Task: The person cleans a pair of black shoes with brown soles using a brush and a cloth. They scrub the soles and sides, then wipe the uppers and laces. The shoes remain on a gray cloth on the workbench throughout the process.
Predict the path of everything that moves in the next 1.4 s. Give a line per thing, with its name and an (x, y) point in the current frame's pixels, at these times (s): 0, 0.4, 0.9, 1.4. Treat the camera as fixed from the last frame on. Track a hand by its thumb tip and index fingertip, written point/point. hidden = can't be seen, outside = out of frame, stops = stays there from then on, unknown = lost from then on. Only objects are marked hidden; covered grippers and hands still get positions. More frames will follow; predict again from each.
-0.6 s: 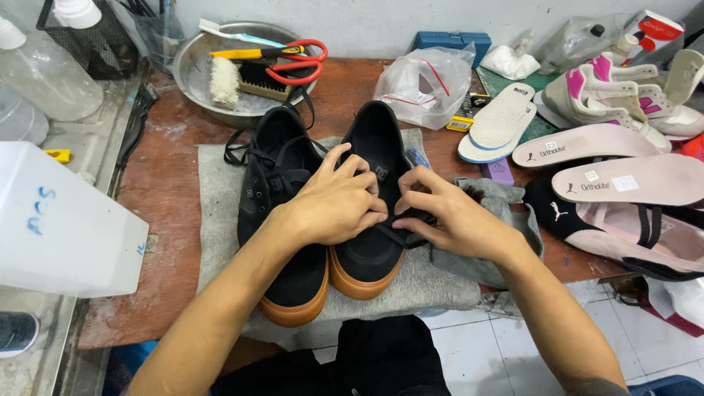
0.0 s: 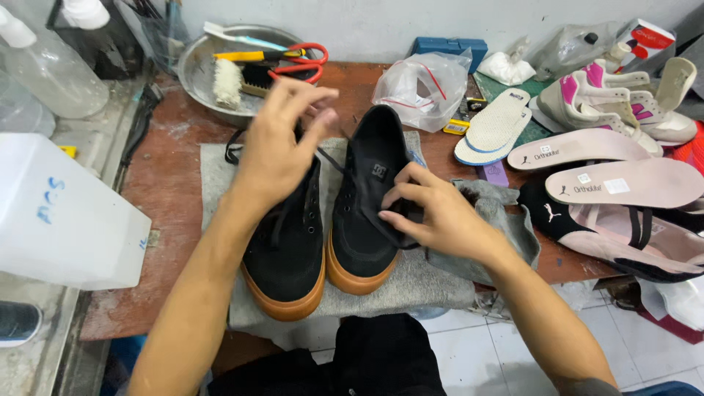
black shoelace: (357, 189) (358, 192) (387, 180) (432, 196)
left hand: (336, 122)/(337, 104) (331, 182)/(346, 148) (372, 166)/(388, 161) (226, 121)/(231, 99)
right hand: (384, 220)/(386, 210) (371, 211)/(375, 206) (403, 198)/(403, 174) (695, 252)/(643, 301)

